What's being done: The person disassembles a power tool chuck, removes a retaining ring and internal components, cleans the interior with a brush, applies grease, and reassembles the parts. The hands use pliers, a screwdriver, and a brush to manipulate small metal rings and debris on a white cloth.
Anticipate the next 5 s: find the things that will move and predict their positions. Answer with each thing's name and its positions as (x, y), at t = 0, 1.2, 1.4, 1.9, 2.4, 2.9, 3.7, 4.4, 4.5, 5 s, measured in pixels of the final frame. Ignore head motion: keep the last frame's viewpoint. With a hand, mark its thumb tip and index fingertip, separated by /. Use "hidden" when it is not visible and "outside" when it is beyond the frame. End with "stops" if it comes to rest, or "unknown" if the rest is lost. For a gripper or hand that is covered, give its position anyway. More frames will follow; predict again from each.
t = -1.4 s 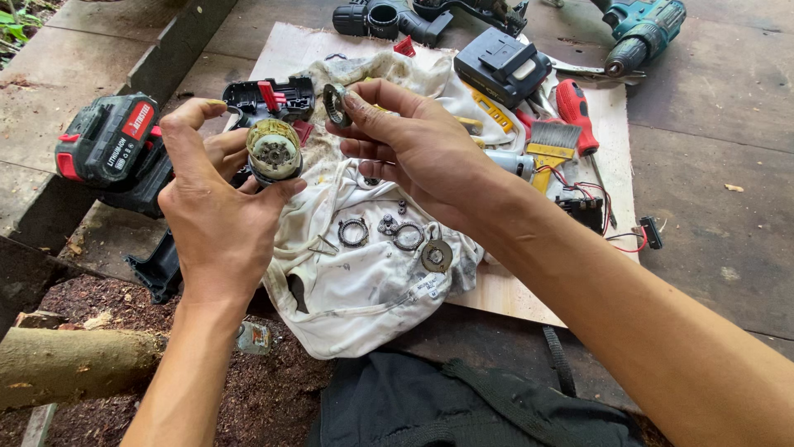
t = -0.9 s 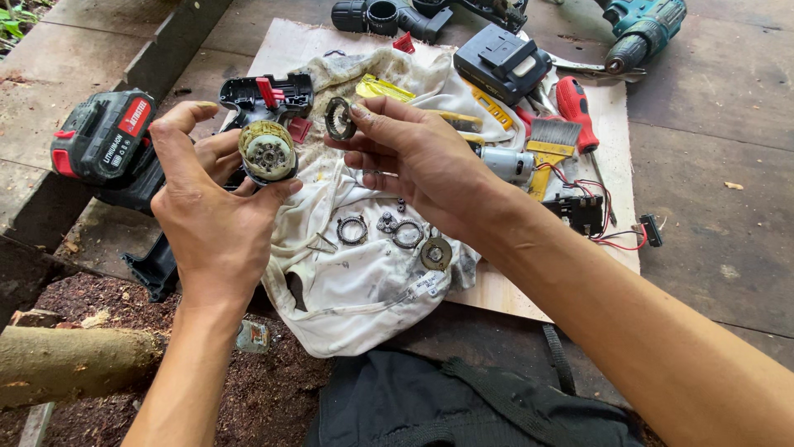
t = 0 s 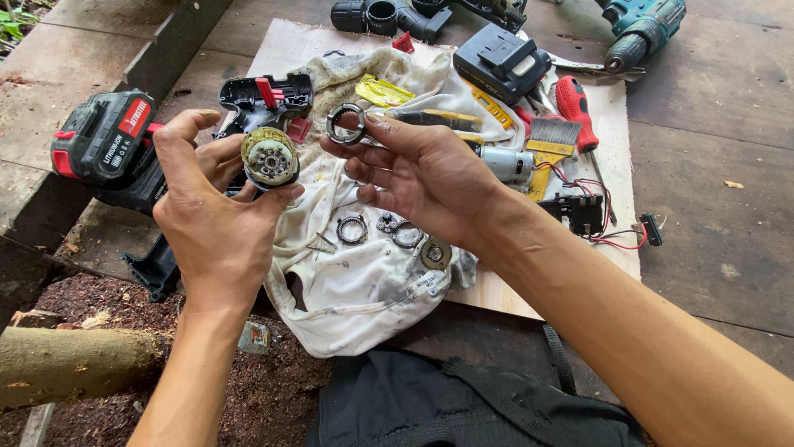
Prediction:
drill chuck and gearbox assembly: (269, 159) (272, 153) (272, 154) (272, 155) (271, 153) (268, 154) (271, 153) (270, 148) (275, 149) (286, 155)
toothed metal ring gear: (346, 124) (346, 137) (349, 140) (347, 149) (354, 164) (322, 192) stops
yellow grease packet: (383, 92) (383, 92) (383, 92) (383, 92) (383, 92) (383, 92) (371, 89) (347, 82) (334, 107) (307, 117)
left hand: (304, 178)/(218, 126) (303, 171)/(220, 115) (305, 171)/(222, 122) (304, 172)/(222, 124) (303, 171)/(219, 123) (304, 172)/(215, 119) (305, 165)/(221, 112) (306, 166)/(220, 109) (308, 166)/(225, 106) (316, 170)/(241, 108)
right hand: (377, 114)/(343, 123) (360, 137)/(344, 130) (365, 132)/(349, 143) (350, 168)/(354, 127) (356, 171)/(353, 129) (324, 203)/(333, 170) (384, 98)/(394, 66) (340, 99)/(335, 109) (327, 126)/(333, 145) (313, 121)/(328, 124)

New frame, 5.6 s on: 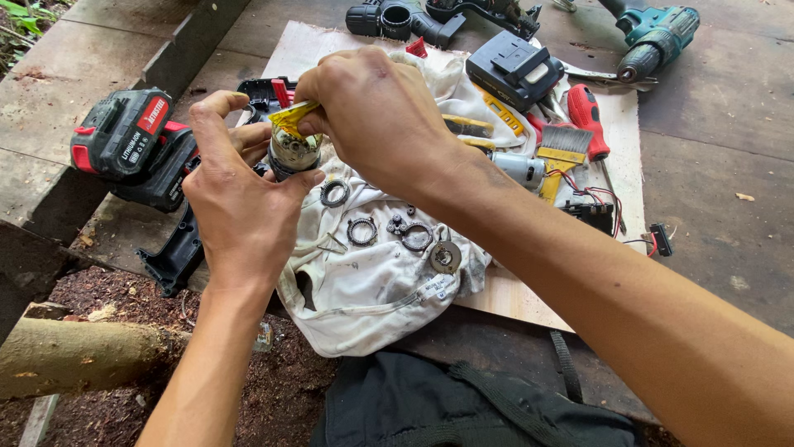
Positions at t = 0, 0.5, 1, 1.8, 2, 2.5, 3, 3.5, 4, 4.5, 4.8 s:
yellow grease packet: (293, 118) (283, 116) (283, 120) (290, 109) (294, 107) (369, 72) (372, 112) stops
right hand: (300, 124)/(306, 105) (293, 120)/(302, 109) (307, 133)/(302, 110) (304, 112)/(289, 91) (314, 110)/(296, 93) (364, 74)/(376, 75) (377, 74)/(373, 51) (342, 143)/(301, 120) (342, 162)/(291, 136) (348, 161)/(294, 137) (348, 150)/(301, 133)

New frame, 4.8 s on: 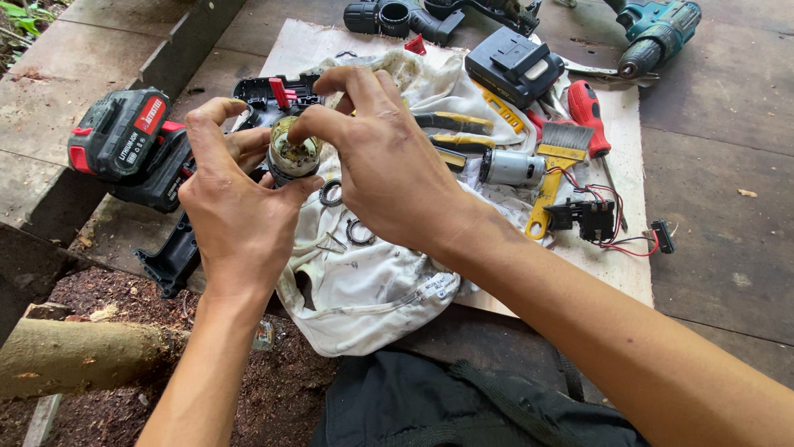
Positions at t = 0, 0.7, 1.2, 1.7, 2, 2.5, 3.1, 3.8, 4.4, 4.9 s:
right hand: (346, 148)/(298, 132) (347, 150)/(305, 135) (347, 148)/(301, 128) (341, 159)/(292, 142) (342, 161)/(291, 132) (346, 155)/(300, 128) (350, 149)/(310, 132) (345, 153)/(302, 147) (349, 138)/(301, 141) (370, 166)/(346, 168)

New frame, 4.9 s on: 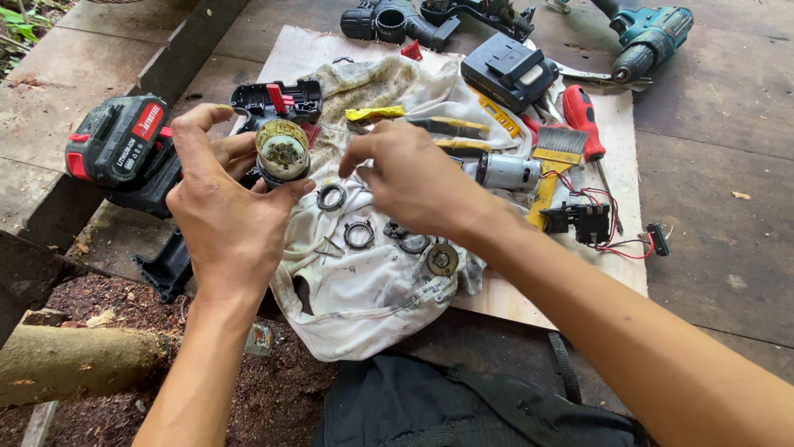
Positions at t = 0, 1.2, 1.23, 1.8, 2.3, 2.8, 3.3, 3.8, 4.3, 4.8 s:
drill chuck and gearbox assembly: (283, 154) (279, 157) (278, 156) (340, 217) (350, 218) (337, 214) stops
toothed metal ring gear: (331, 197) (327, 198) (327, 198) (367, 142) (362, 130) (324, 118) (319, 124) (296, 135) stops
yellow grease packet: (375, 114) (375, 114) (375, 114) (375, 114) (375, 114) (375, 114) (370, 114) (366, 113) (363, 113) (356, 111)
left hand: (314, 168)/(232, 113) (313, 172)/(230, 115) (313, 172)/(230, 115) (331, 222)/(318, 156) (322, 236)/(334, 173) (305, 149)/(300, 118) (280, 151)/(276, 123) (285, 143)/(270, 107) (277, 144)/(256, 112) (282, 146)/(258, 110)
right hand: (368, 169)/(344, 171) (331, 207)/(335, 196) (331, 204)/(335, 194) (373, 158)/(375, 144) (371, 149)/(372, 133) (333, 137)/(336, 122) (330, 142)/(330, 127) (309, 153)/(309, 135) (354, 124)/(357, 107) (372, 99)/(376, 97)

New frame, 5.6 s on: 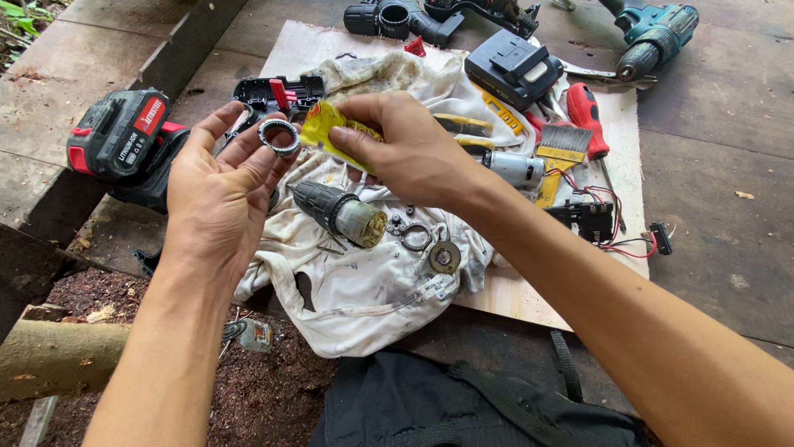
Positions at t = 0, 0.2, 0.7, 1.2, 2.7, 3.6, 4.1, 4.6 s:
toothed metal ring gear: (279, 137) (286, 139) (300, 150) (304, 153) (282, 139) (279, 136) (287, 146) (285, 140)
yellow grease packet: (330, 133) (327, 145) (323, 160) (321, 165) hidden (347, 103) stops
left hand: (268, 143)/(239, 106) (280, 151)/(239, 98) (296, 164)/(258, 98) (297, 165)/(261, 96) (273, 152)/(243, 102) (245, 123)/(267, 117) (263, 137)/(257, 115) (295, 160)/(235, 79)
right hand: (333, 140)/(326, 140) (326, 150)/(333, 162) (316, 159)/(332, 167) (313, 160)/(338, 181) (313, 143)/(292, 140) (333, 133)/(289, 128) (337, 144)/(296, 147) (316, 128)/(290, 139)

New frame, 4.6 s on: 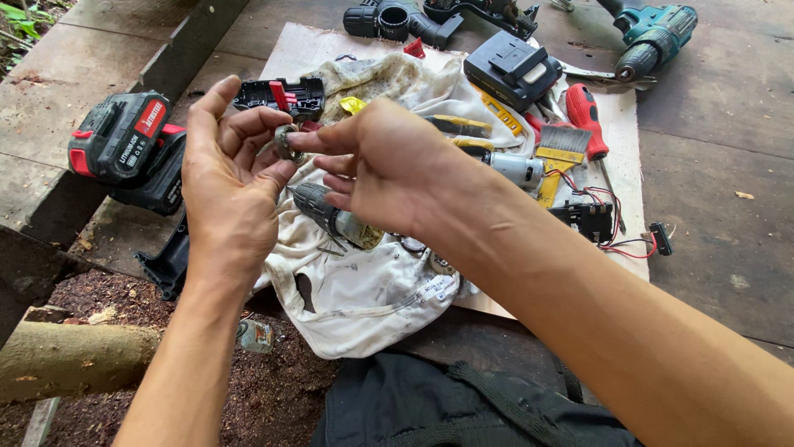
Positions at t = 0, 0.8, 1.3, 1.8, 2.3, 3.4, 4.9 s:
drill chuck and gearbox assembly: (334, 216) (334, 216) (334, 216) (334, 216) (334, 216) (334, 216) (351, 218)
toothed metal ring gear: (287, 142) (273, 133) (269, 134) (284, 141) (284, 143) (297, 142) (375, 133)
left hand: (296, 162)/(237, 82) (271, 141)/(213, 86) (227, 114)/(261, 126) (260, 133)/(247, 111) (258, 132)/(243, 109) (276, 141)/(242, 107) (318, 225)/(349, 160)
right hand: (317, 129)/(291, 141) (345, 96)/(291, 128) (297, 136)/(276, 123) (306, 137)/(301, 143) (306, 120)/(289, 131) (312, 148)/(312, 131) (378, 152)/(386, 119)

